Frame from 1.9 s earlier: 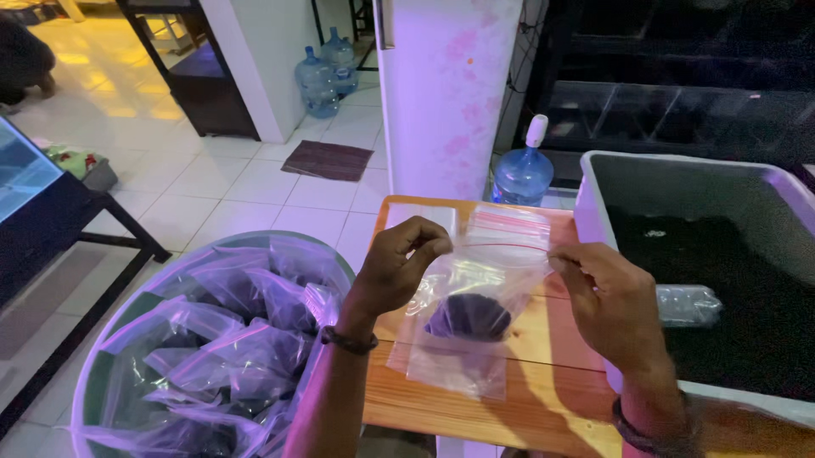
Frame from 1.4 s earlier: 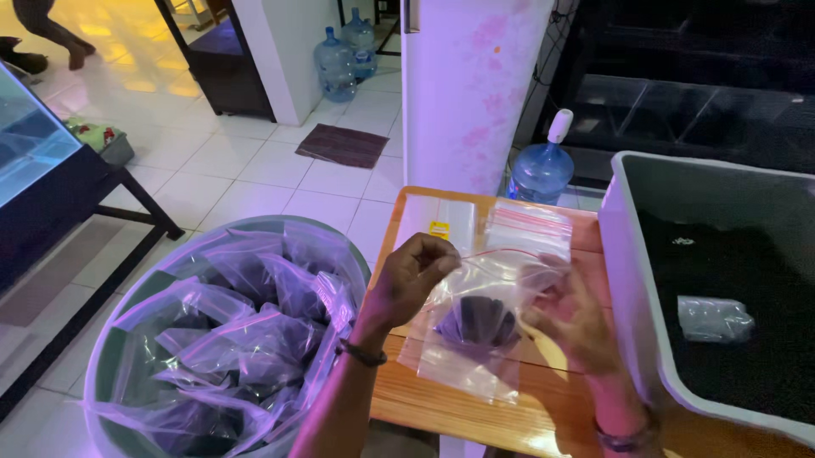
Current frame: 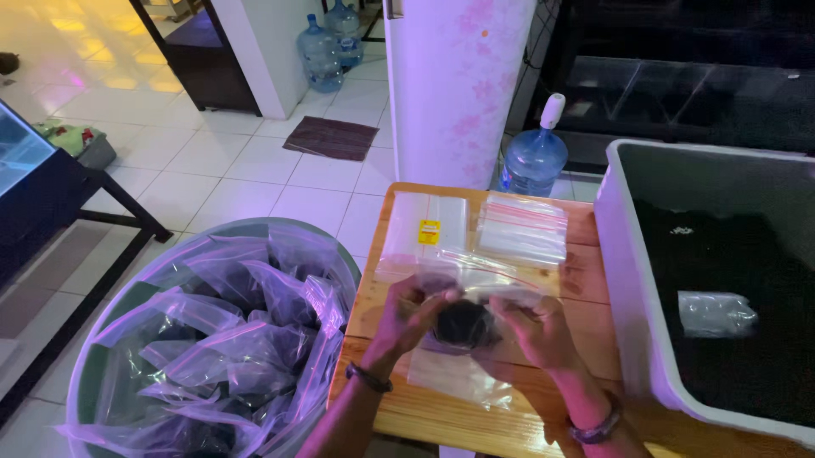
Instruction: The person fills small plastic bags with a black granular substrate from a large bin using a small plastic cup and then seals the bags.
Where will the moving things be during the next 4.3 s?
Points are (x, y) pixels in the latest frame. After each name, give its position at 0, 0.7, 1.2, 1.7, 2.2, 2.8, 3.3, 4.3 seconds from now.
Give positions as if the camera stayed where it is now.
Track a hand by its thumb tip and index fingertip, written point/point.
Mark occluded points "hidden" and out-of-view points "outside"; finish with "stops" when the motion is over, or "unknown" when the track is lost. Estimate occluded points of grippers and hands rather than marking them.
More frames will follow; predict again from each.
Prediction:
left hand: (458, 292)/(456, 285) (467, 277)/(470, 280) (477, 269)/(478, 265) (486, 271)/(485, 260) (492, 273)/(491, 267) (450, 268)/(449, 264) (489, 281)/(485, 271) (470, 281)/(468, 266)
right hand: (491, 304)/(486, 305) (509, 274)/(503, 278) (503, 264)/(503, 256) (494, 271)/(492, 262) (490, 275)/(488, 270) (493, 278)/(490, 272) (491, 275)/(488, 270) (521, 292)/(520, 276)

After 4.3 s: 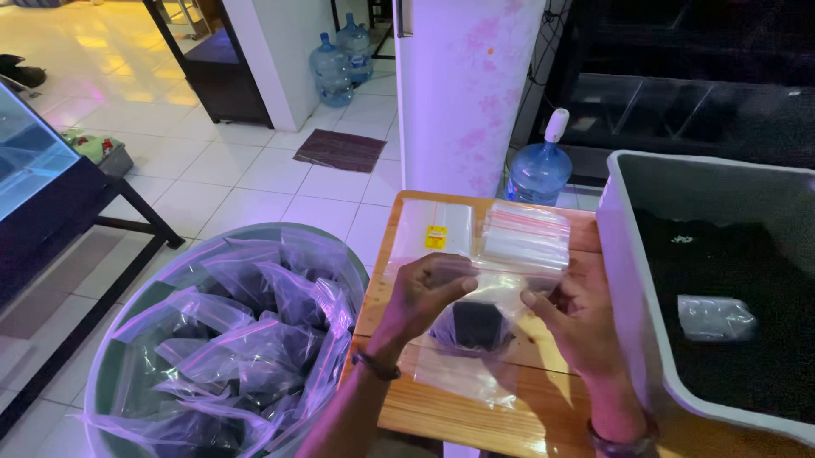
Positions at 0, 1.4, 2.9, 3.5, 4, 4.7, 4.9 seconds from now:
clear zip bag of black substrate: (476, 312) (313, 319) (263, 373) (267, 356) hidden hidden hidden
clear zip bag: (466, 371) (466, 371) (466, 371) (466, 371) (466, 371) (483, 326) (489, 325)
left hand: (475, 283)/(473, 269) (270, 316)/(269, 322) (236, 387)/(236, 387) (290, 378)/(263, 333) (284, 327)/(267, 312) (475, 287)/(464, 260) (491, 277)/(476, 263)
right hand: (525, 296)/(524, 281) (361, 273)/(356, 276) (292, 356)/(296, 351) (347, 327)/(350, 313) (408, 322)/(411, 314) (505, 289)/(513, 274) (520, 290)/(521, 285)

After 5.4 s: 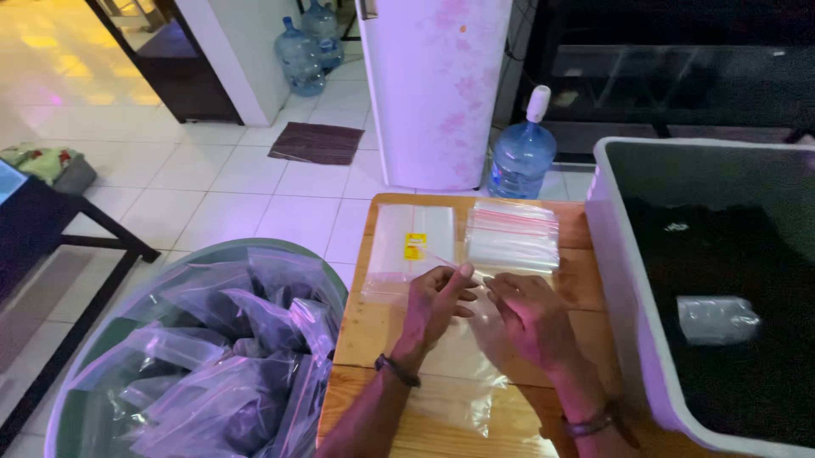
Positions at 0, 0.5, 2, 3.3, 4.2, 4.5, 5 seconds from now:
clear zip bag: (469, 333) (467, 342) (467, 337) (454, 350) (532, 327) (597, 352) (772, 427)
left hand: (471, 264)/(471, 276) (484, 289)/(484, 300) (494, 307)/(493, 304) (488, 294)/(483, 307) (513, 305)/(511, 296) (533, 315)/(547, 300) (636, 312)/(624, 301)
right hand: (492, 294)/(485, 286) (485, 299)/(482, 282) (488, 296)/(478, 291) (493, 299)/(489, 294) (562, 281)/(534, 249) (614, 276)/(593, 265) (750, 307)/(731, 265)

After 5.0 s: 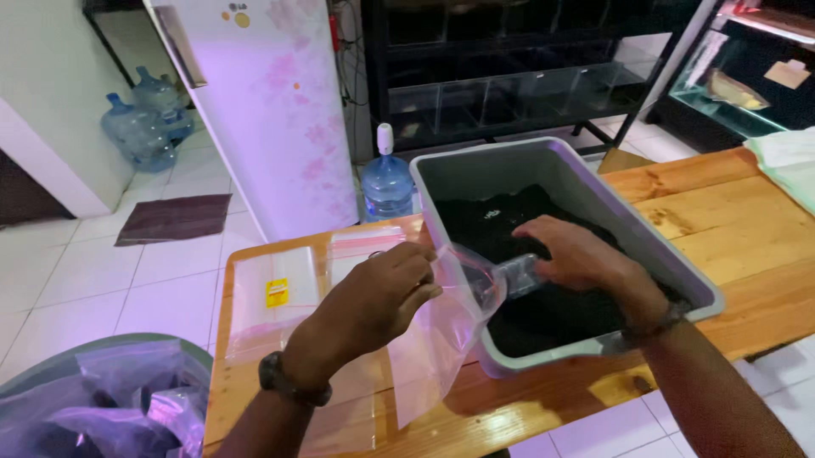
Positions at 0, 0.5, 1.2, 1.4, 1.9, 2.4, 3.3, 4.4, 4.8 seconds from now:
clear zip bag: (439, 333) (458, 324) (457, 312) (454, 311) (449, 311) (445, 312) (444, 305) (453, 292) (448, 294)
small clear plastic cup: (520, 275) (533, 294) (544, 263) (532, 245) (535, 229) (509, 249) (548, 207) (523, 209) (529, 244)
left hand: (438, 291)/(428, 285) (454, 281)/(451, 284) (456, 274)/(447, 272) (453, 271)/(448, 272) (449, 271)/(443, 273) (446, 270)/(439, 273) (454, 253)/(449, 254) (458, 253)/(436, 256) (448, 258)/(439, 262)
right hand: (532, 262)/(515, 235) (540, 306)/(519, 274) (561, 300)/(546, 254) (537, 280)/(548, 242) (556, 235)/(545, 213) (521, 271)/(501, 245) (562, 234)/(549, 188) (545, 245)/(514, 182) (559, 259)/(535, 225)

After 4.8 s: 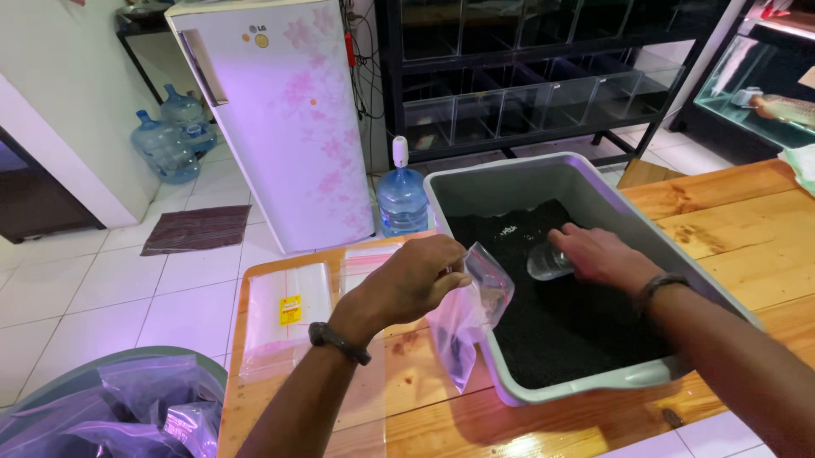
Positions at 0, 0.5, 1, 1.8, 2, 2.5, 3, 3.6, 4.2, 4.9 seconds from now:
clear zip bag: (466, 316) (462, 314) (467, 325) (470, 327) (471, 324) (465, 331) stops
small clear plastic cup: (550, 261) (531, 284) (529, 276) (515, 244) (504, 253) (522, 250) (549, 258) (534, 272) (507, 248) (529, 241)
left hand: (467, 278)/(457, 282) (461, 290)/(468, 283) (475, 312)/(465, 309) (492, 296)/(470, 291) (493, 296)/(473, 290) (489, 302)/(474, 298) (489, 305)/(474, 301) (488, 314)/(479, 299) (477, 296)/(475, 298) (475, 299)/(471, 297)
right hand: (582, 276)/(557, 241) (545, 296)/(517, 268) (533, 302)/(514, 276) (548, 257)/(505, 222) (547, 255)/(498, 227) (549, 270)/(522, 229) (578, 261)/(551, 242) (540, 294)/(518, 264) (543, 258)/(498, 224) (562, 258)/(535, 217)

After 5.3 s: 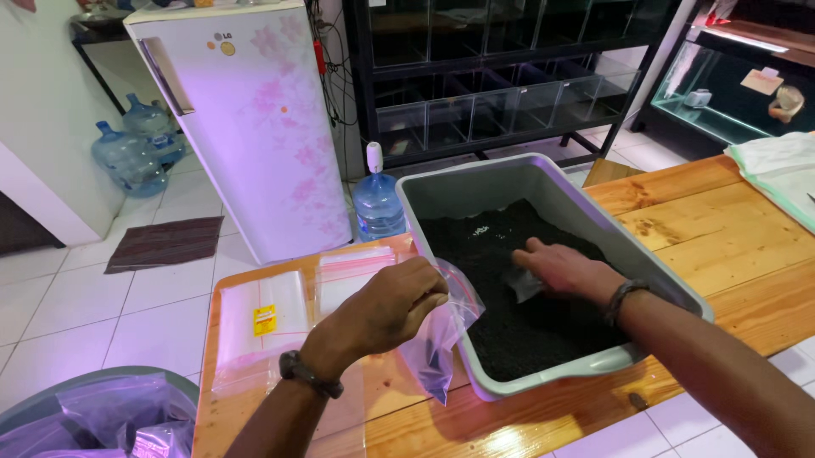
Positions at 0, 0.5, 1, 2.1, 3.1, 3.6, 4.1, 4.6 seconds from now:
small clear plastic cup: (525, 280) (509, 286) (493, 242) (508, 256) (507, 277) (474, 258) (473, 255) (524, 266)
right hand: (547, 279)/(518, 264) (518, 309)/(497, 282) (517, 277)/(483, 223) (533, 273)/(513, 240) (510, 301)/(491, 272) (508, 270)/(461, 235) (503, 265)/(462, 228) (555, 269)/(531, 247)

